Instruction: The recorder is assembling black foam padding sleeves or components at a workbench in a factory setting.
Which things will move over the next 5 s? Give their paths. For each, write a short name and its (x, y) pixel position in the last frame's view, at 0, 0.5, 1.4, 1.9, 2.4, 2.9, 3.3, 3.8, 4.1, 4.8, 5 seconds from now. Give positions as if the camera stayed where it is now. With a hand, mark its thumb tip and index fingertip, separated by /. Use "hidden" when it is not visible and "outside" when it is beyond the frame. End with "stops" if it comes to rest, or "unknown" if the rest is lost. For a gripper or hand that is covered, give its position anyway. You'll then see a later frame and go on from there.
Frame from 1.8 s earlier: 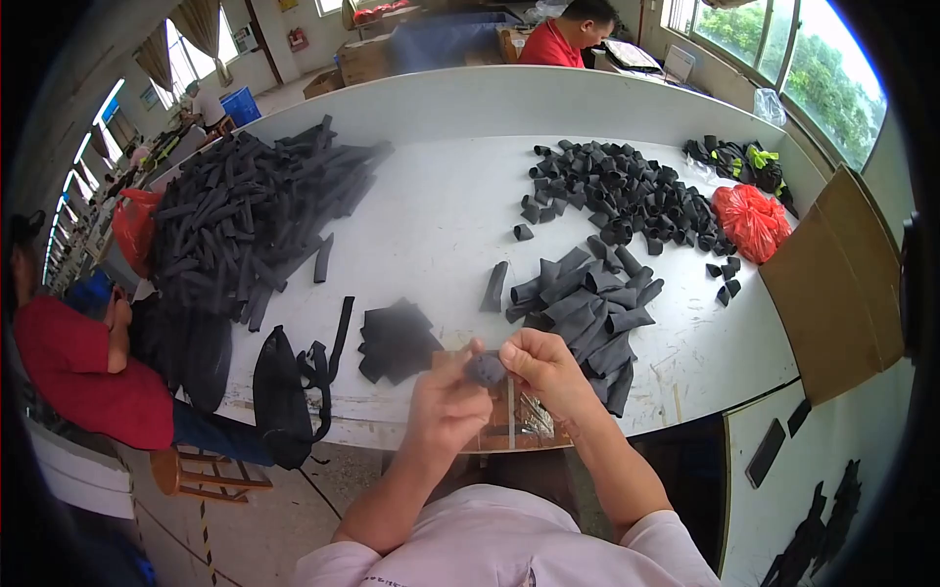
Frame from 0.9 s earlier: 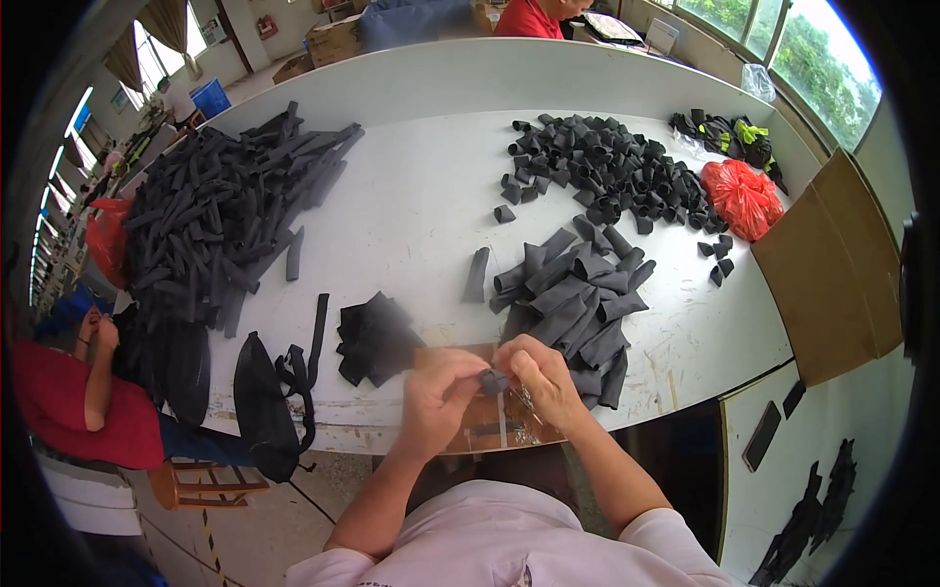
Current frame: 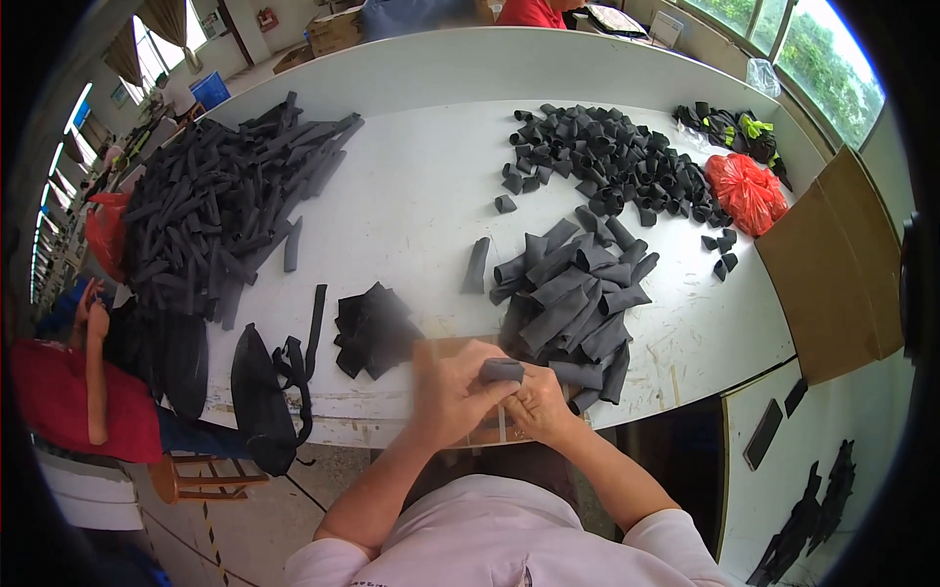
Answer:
black fabric sleeve: (501, 371) (498, 377) (479, 374) (487, 374) (495, 372) (601, 322) hidden hidden hidden hidden hidden
black fabric sleeve: hidden hidden hidden hidden hidden (378, 341) (357, 336) (485, 419) (490, 425) (483, 430) (491, 429)
left hand: (507, 383)/(506, 375) (481, 370)/(486, 358) (441, 363)/(446, 359) (473, 362)/(481, 357) (485, 364)/(494, 363) (360, 374)/(357, 343) (358, 380)/(356, 379) (444, 424)/(440, 416) (462, 420)/(470, 421) (456, 425)/(464, 421) (456, 422)/(463, 415)
right hand: (494, 390)/(494, 382) (487, 390)/(493, 382) (494, 388)/(513, 387) (491, 387)/(513, 383) (486, 392)/(503, 390) (599, 313)/(569, 342) (475, 418)/(475, 431) (483, 414)/(485, 403) (500, 423)/(499, 403) (505, 431)/(500, 409) (496, 431)/(494, 419)

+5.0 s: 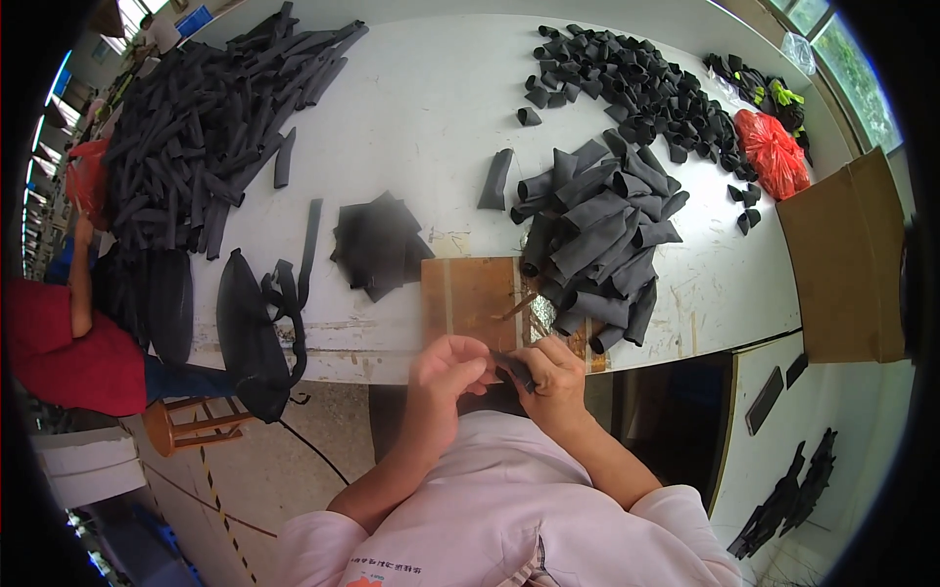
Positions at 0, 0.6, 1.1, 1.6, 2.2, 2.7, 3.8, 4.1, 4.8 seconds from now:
black fabric sleeve: (513, 368) (502, 373) (494, 360) (498, 363) (488, 339) (443, 323) (519, 353) (503, 349) (497, 315)
left hand: (477, 361)/(483, 353) (480, 351)/(478, 348) (466, 356)/(460, 345) (482, 370)/(480, 364) (493, 359)/(490, 356) (471, 346)/(465, 340) (510, 389)/(509, 342) (491, 353)/(491, 345) (475, 305)/(498, 277)
right hand: (516, 370)/(516, 358) (492, 383)/(505, 366) (500, 368)/(514, 361) (515, 381)/(515, 365) (487, 384)/(502, 355) (489, 355)/(486, 343) (523, 356)/(527, 361) (511, 353)/(526, 355) (521, 297)/(520, 315)

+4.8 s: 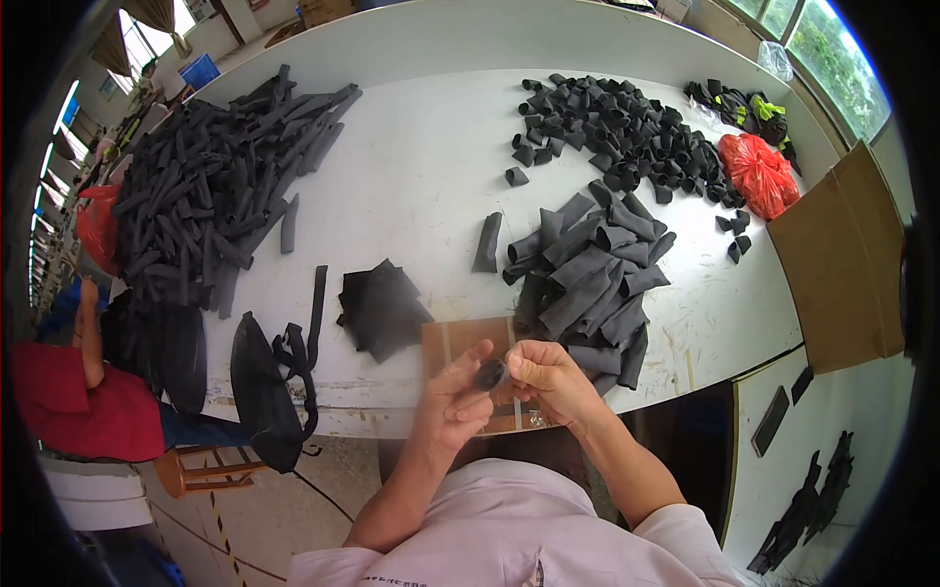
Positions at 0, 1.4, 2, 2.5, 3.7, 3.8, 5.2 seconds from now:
black fabric sleeve: (491, 374) (508, 366) (518, 374) (494, 375) (558, 244) stops
black fabric sleeve: hidden hidden hidden (383, 318) (391, 328) (389, 342) (482, 404)
left hand: (469, 367)/(489, 341) (527, 372)/(524, 366) (508, 375)/(516, 358) (462, 364)/(470, 357) (369, 338)/(369, 338) (373, 348)/(377, 345) (469, 410)/(468, 404)
right hand: (510, 357)/(512, 373) (504, 383)/(505, 374) (513, 386)/(520, 371) (506, 389)/(526, 387) (467, 433)/(475, 432) (463, 437)/(473, 426) (488, 416)/(500, 413)

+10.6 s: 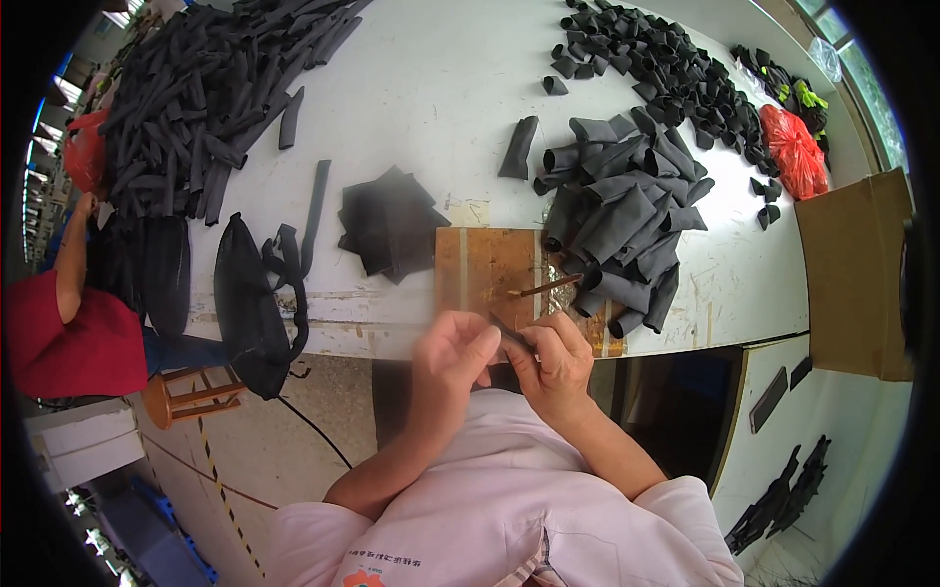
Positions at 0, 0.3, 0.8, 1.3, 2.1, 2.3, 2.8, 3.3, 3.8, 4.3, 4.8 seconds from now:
black fabric sleeve: (511, 335) (505, 329) (489, 303) (505, 332) (535, 359) (556, 349) (533, 276) (525, 286) (543, 283) (563, 314) (570, 297)
left hand: (489, 332)/(488, 329) (487, 330)/(484, 328) (496, 340)/(494, 336) (496, 343)/(491, 321) (543, 378)/(543, 331) (549, 330)/(539, 316) (509, 253)/(529, 237) (501, 257)/(528, 239) (544, 289)/(538, 282) (572, 311)/(565, 303) (562, 299)/(568, 276)
right hand: (507, 341)/(524, 337) (511, 352)/(518, 338) (495, 366)/(510, 340) (515, 330)/(517, 329) (545, 343)/(541, 343) (560, 324)/(569, 322) (562, 248)/(559, 273) (549, 259)/(547, 286) (550, 281)/(567, 267) (539, 315)/(545, 299) (547, 311)/(553, 292)

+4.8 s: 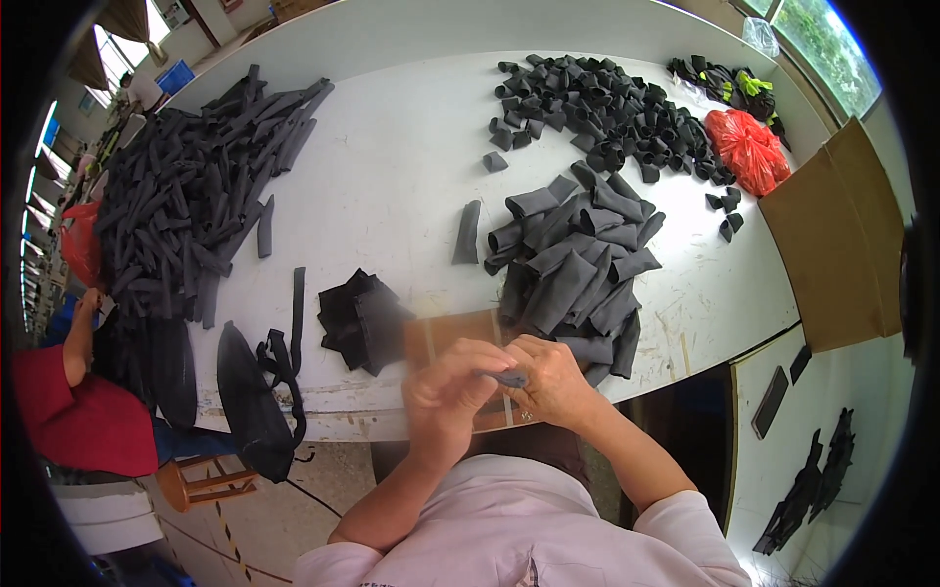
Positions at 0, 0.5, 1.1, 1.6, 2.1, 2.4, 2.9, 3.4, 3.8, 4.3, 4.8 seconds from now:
black fabric sleeve: (508, 377) (477, 379) (499, 247) stops
black fabric sleeve: hidden (361, 329) (376, 327) (442, 365) (415, 387) (437, 356) (440, 384) (431, 360) (453, 388) (462, 477) (475, 418)
left hand: (489, 386)/(495, 364) (454, 381)/(463, 372) (395, 365)/(389, 352) (448, 416)/(440, 409) (438, 417)/(427, 401) (434, 405)/(427, 397) (445, 412)/(437, 406) (446, 406)/(435, 399) (438, 404)/(431, 388) (439, 501)/(473, 434) (466, 416)/(456, 406)
right hand: (504, 386)/(506, 369) (488, 391)/(510, 386) (511, 390)/(510, 412) (447, 418)/(452, 400) (462, 412)/(461, 401) (456, 413)/(457, 403) (456, 410)/(457, 395) (471, 401)/(470, 390) (460, 416)/(463, 420) (481, 448)/(480, 447) (491, 410)/(503, 405)

